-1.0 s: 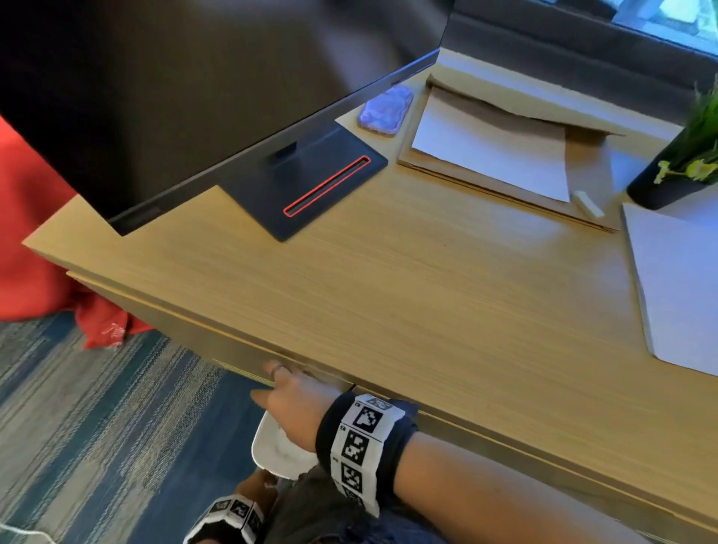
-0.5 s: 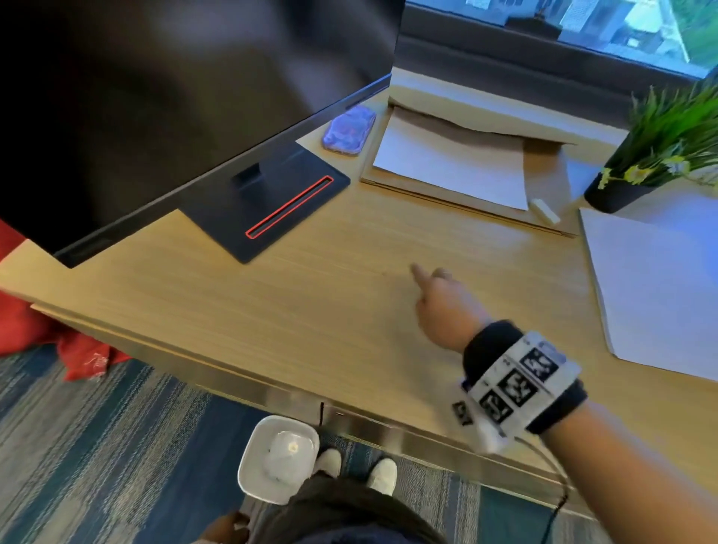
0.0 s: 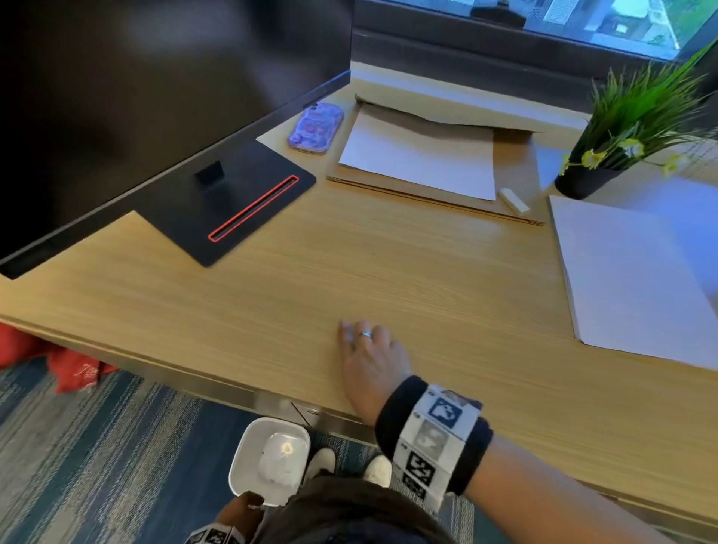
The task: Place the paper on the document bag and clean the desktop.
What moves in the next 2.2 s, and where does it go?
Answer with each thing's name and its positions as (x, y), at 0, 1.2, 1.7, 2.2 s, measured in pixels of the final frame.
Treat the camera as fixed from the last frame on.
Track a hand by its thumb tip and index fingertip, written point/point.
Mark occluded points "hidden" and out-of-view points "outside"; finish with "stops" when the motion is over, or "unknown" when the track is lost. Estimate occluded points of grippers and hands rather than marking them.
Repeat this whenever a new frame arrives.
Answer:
left hand: (262, 499)/(256, 483) (239, 533)/(240, 522) (235, 541)/(237, 530) (243, 515)/(242, 503)
right hand: (353, 360)/(341, 317) (267, 350)/(310, 293) (232, 447)/(244, 455) (225, 451)/(254, 442)

